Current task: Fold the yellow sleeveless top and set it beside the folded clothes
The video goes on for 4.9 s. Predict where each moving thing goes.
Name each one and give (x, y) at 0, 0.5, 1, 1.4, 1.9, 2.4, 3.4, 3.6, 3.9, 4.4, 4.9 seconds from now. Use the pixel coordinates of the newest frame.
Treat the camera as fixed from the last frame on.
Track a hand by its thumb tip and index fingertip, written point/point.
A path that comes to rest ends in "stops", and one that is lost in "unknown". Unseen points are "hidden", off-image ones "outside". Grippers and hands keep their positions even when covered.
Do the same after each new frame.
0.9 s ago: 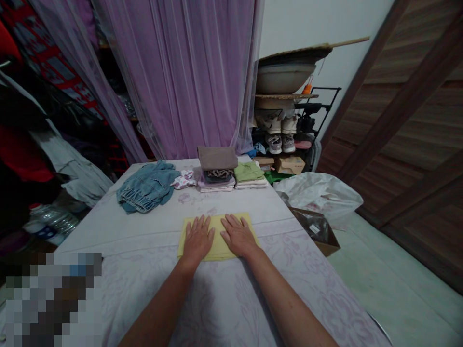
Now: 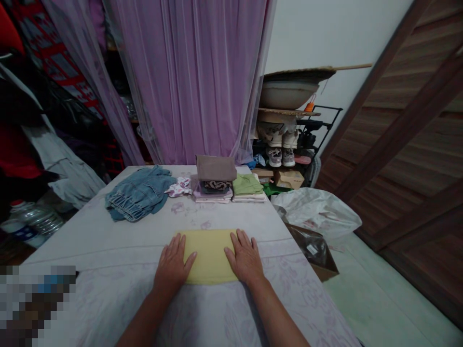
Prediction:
yellow sleeveless top: (211, 256) (211, 256) (211, 256) (208, 254) (208, 252) (226, 249) (243, 219) stops
left hand: (191, 253)/(184, 238) (180, 259)/(176, 242) (171, 256)/(168, 249) (172, 259)/(173, 257) (175, 253)/(171, 241) (193, 253)/(192, 241) (217, 225)/(216, 212) (221, 227)/(224, 217) (225, 227)/(228, 218) (229, 225)/(228, 215) (233, 239)/(235, 223)
right hand: (227, 248)/(231, 234) (230, 247)/(236, 233) (243, 247)/(247, 245) (238, 251)/(241, 247) (240, 255)/(246, 238) (255, 248)/(264, 238) (268, 223)/(276, 213) (271, 220)/(275, 207) (273, 219)/(279, 209) (262, 216)/(265, 207) (239, 221)/(241, 211)

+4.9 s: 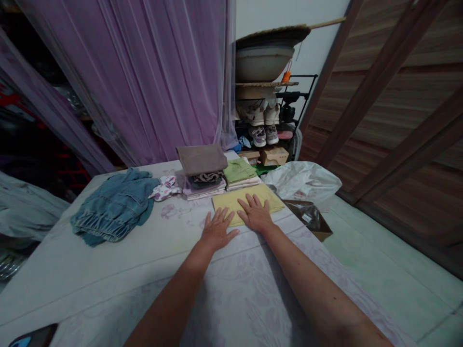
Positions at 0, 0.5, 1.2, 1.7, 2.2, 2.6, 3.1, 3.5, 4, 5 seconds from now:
blue denim shorts: (115, 204) (115, 204) (115, 204) (115, 204) (115, 204) (110, 214) (131, 235) (138, 233) (151, 240) (207, 251)
dark teal garment: (92, 240) (92, 240) (92, 240) (92, 240) (92, 240) (92, 240) (92, 240) (92, 240) (92, 240) (105, 258)
left hand: (236, 231)/(235, 214) (220, 218)/(222, 207) (229, 220)/(227, 208) (193, 245)/(195, 232) (136, 240)/(128, 229) (143, 247)/(148, 241) (180, 267)/(187, 259) (164, 270)/(165, 247) (126, 268)/(129, 244) (149, 225)/(145, 210)
right hand: (238, 211)/(238, 200) (246, 209)/(245, 201) (253, 196)/(254, 193) (235, 229)/(230, 221) (235, 231)/(229, 226) (234, 235)/(229, 230) (216, 253)/(210, 238) (195, 258)/(185, 245) (202, 245)/(201, 238) (254, 239)/(254, 244)

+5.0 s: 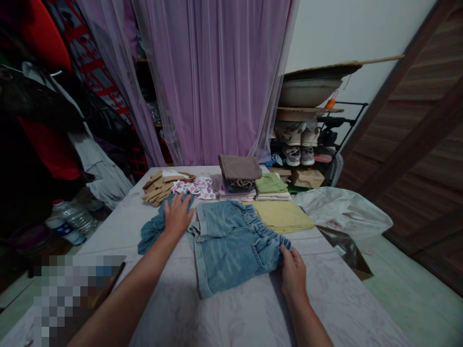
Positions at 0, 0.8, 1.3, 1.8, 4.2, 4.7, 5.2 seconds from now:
dark teal garment: (156, 227) (191, 184) (200, 203) (200, 216) (202, 201) stops
tan garment: (162, 186) (162, 186) (162, 186) (162, 186) (176, 184) (171, 157) (152, 190)
left hand: (192, 210)/(191, 198) (182, 178)/(182, 174) (196, 207)/(194, 204) (187, 223)/(188, 222) (178, 182)/(176, 180) (162, 144)/(161, 138) (192, 193)/(191, 184)
right hand: (280, 245)/(279, 250) (272, 247)/(270, 249) (269, 249)/(267, 251) (267, 250)/(267, 255) (263, 249)/(264, 255) (264, 250)/(265, 258) (263, 249)/(264, 253)

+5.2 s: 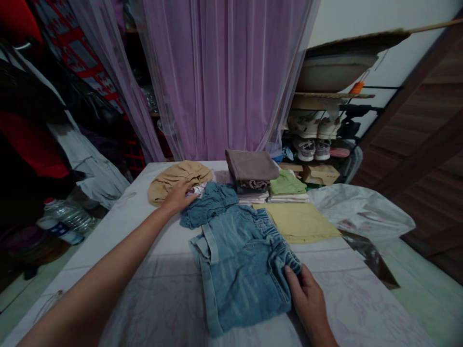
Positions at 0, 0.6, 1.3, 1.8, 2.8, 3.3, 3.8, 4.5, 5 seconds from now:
blue denim shorts: (244, 265) (244, 264) (242, 262) (242, 262) (241, 261) (241, 258) (241, 254) (223, 266) (230, 253)
dark teal garment: (210, 204) (190, 173) (166, 207) stops
white and purple patterned garment: (198, 190) (198, 190) (212, 193) (187, 183) stops
left hand: (196, 195)/(194, 184) (165, 149)/(164, 147) (201, 181)/(199, 176) (192, 194)/(191, 181) (206, 213)/(207, 204) (238, 335)/(237, 274) (214, 283)/(217, 282) (205, 226)/(196, 232) (196, 247)/(188, 249)
right hand: (285, 267)/(284, 270) (285, 267)/(285, 274) (286, 266)/(283, 270) (285, 266)/(281, 267) (292, 264)/(291, 254) (296, 266)/(291, 246) (291, 281)/(280, 252) (268, 270)/(264, 268) (278, 258)/(274, 251)

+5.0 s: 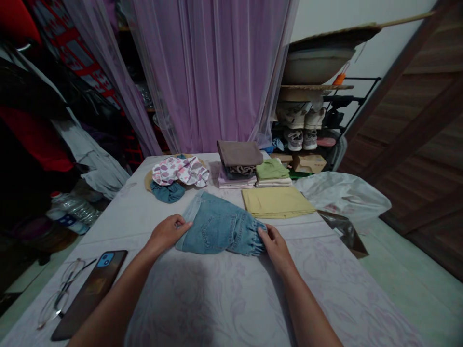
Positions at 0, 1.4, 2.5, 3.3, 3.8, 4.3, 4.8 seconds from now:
blue denim shorts: (219, 227) (223, 222) (215, 230) (220, 233) (216, 230) (205, 215) (203, 187)
left hand: (191, 223)/(184, 226) (189, 231)/(187, 204) (180, 273)/(190, 256) (206, 196)/(209, 189) (194, 195)/(197, 194) (174, 172)/(170, 170) (149, 144)/(154, 138)
right hand: (258, 228)/(257, 225) (229, 190)/(228, 184) (272, 220)/(272, 217) (236, 196)/(233, 188) (236, 203)/(241, 199) (241, 178)/(247, 176) (239, 147)/(252, 138)

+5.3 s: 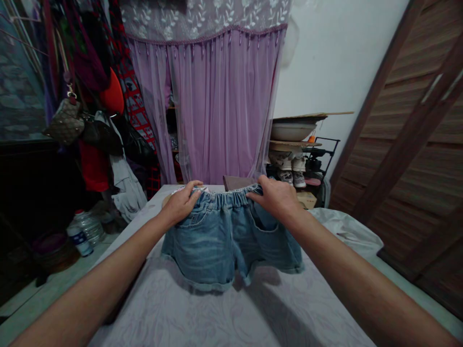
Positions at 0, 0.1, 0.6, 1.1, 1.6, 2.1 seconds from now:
blue denim shorts: (228, 234) (227, 234) (218, 242) (218, 244) (215, 239) (218, 242)
left hand: (200, 191)/(202, 184) (199, 190)/(201, 185) (195, 217)/(195, 210) (173, 234)/(180, 225) (202, 250)/(205, 242) (206, 267)/(215, 269)
right hand: (248, 193)/(259, 187) (248, 193)/(263, 188) (242, 212)/(243, 212) (252, 247)/(259, 242) (253, 249)/(252, 242) (248, 255)/(244, 251)

